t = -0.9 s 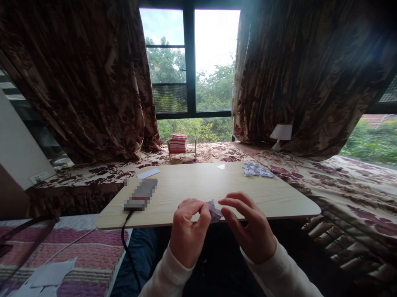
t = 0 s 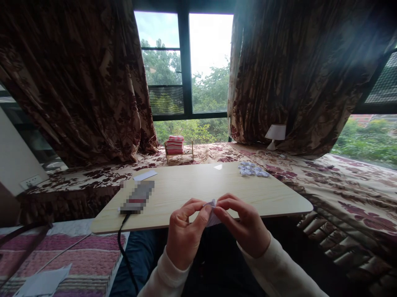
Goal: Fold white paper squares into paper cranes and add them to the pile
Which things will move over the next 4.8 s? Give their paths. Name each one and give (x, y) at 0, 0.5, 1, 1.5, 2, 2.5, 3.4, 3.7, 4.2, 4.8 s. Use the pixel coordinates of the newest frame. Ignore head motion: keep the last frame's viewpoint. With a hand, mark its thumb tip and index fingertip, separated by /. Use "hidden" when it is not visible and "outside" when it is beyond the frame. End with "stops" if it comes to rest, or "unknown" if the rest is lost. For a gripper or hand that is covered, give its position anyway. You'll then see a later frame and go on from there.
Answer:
folded white paper crane: (212, 213) (213, 216) (211, 210) (208, 207) (204, 206) (204, 203) (205, 204) (207, 201) stops
left hand: (211, 208)/(215, 213) (211, 208)/(213, 213) (210, 205)/(208, 209) (200, 200)/(204, 209) (200, 200)/(202, 205) (202, 197)/(205, 203) (203, 203)/(209, 208) (205, 203)/(209, 213) (209, 210)/(214, 204) (203, 208)/(206, 207)
right hand: (216, 209)/(215, 214) (215, 210)/(214, 219) (216, 202)/(217, 209) (211, 198)/(213, 205) (212, 217)/(207, 201) (211, 214)/(203, 209) (211, 210)/(208, 209) (212, 208)/(211, 208) (213, 205)/(211, 207) (219, 208)/(224, 194)

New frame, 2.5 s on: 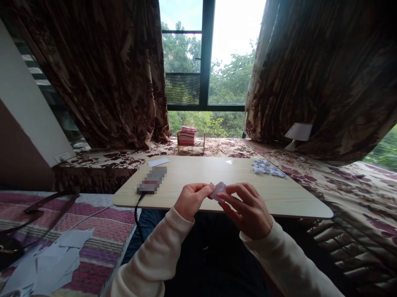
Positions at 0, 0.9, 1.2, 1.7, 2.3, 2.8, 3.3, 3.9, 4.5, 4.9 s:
folded white paper crane: (218, 191) (219, 191) (222, 189) (223, 189) (223, 188) (224, 189) (224, 191) (223, 198) (229, 202) (232, 198)
left hand: (217, 185)/(218, 192) (218, 190)/(223, 196) (221, 191)/(224, 200) (225, 197)/(229, 193) (218, 195)/(220, 195) (222, 196)/(225, 202) (224, 198)/(226, 201) (223, 203)/(222, 212) (223, 196)/(222, 207) (217, 194)/(218, 199)
right hand: (224, 202)/(217, 196) (226, 197)/(223, 196) (227, 196)/(225, 196) (229, 193)/(226, 194) (234, 197)/(242, 184) (233, 196)/(229, 197) (230, 195)/(227, 196) (234, 197)/(233, 198) (236, 199)/(234, 201) (237, 198)/(236, 203)

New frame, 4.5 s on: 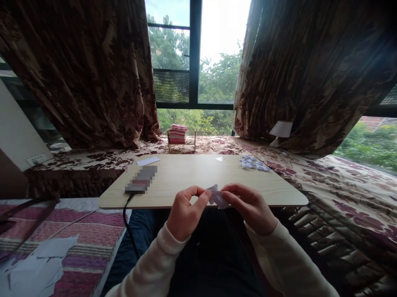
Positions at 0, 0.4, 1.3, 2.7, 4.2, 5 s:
folded white paper crane: (216, 196) (219, 192) (216, 188) (212, 195) stops
left hand: (211, 191)/(210, 202) (205, 189)/(206, 194) (206, 193)/(207, 198) (210, 194)/(213, 197) (209, 197)/(212, 204) (208, 197)/(210, 205)
right hand: (222, 193)/(221, 196) (224, 192)/(223, 197) (220, 192)/(219, 194) (219, 194)/(216, 196) stops

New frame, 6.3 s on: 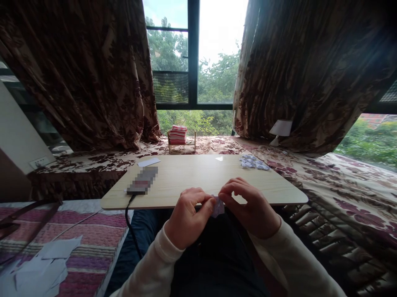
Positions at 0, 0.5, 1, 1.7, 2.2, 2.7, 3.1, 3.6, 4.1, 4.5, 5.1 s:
folded white paper crane: (217, 205) (215, 204) (208, 200) (208, 194) (209, 197) (208, 199) (207, 202) (209, 207) (209, 202) (212, 203) (209, 210)
left hand: (216, 200)/(217, 209) (206, 198)/(212, 201) (202, 197)/(205, 202) (196, 195)/(200, 194) (200, 199)/(203, 200) (200, 200)/(205, 202) (204, 195)/(207, 201) (204, 201)/(207, 207) (202, 205)/(203, 201) (201, 206)/(204, 210) (206, 201)/(209, 203)
right hand: (221, 194)/(223, 202) (222, 192)/(222, 198) (214, 189)/(215, 197) (215, 185)/(216, 191) (216, 186)/(216, 193) (216, 190)/(217, 197) (212, 192)/(212, 199) (212, 197)/(213, 204) (220, 193)/(221, 201) (221, 193)/(223, 201) (213, 198)/(213, 206)

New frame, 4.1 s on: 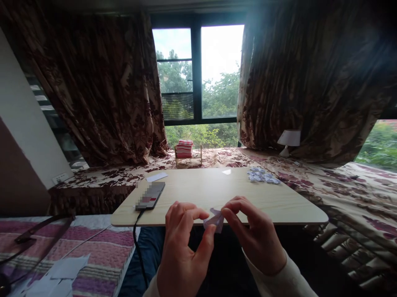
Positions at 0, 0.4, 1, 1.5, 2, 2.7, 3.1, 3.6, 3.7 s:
folded white paper crane: (215, 220) (218, 221) (217, 228) (213, 218) (218, 223) (215, 221) (218, 212) (228, 224) (229, 227)
left hand: (208, 223)/(210, 219) (207, 224)/(211, 228) (213, 219)/(215, 221) (211, 212)/(211, 214) (214, 214)/(212, 219) (209, 208)/(209, 215) (208, 206)/(206, 204) (216, 214)/(217, 215) (217, 217)/(218, 219)
right hand: (226, 210)/(227, 220) (227, 211)/(229, 219) (219, 216)/(220, 224) (223, 216)/(222, 221) (220, 219)/(221, 225) (222, 216)/(224, 229) (236, 209)/(229, 213) (233, 206)/(229, 211) (230, 208)/(228, 217)

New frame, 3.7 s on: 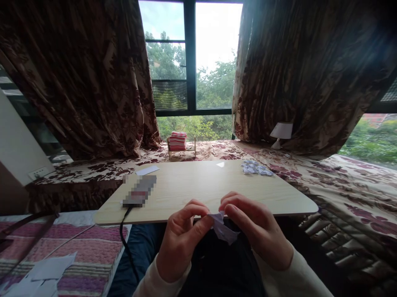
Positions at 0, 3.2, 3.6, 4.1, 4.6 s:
folded white paper crane: (223, 228) (214, 190) stops
left hand: (210, 218)/(211, 219) (192, 190)/(196, 186) (205, 190)/(210, 181) (204, 191)/(207, 185) (203, 190)/(207, 184)

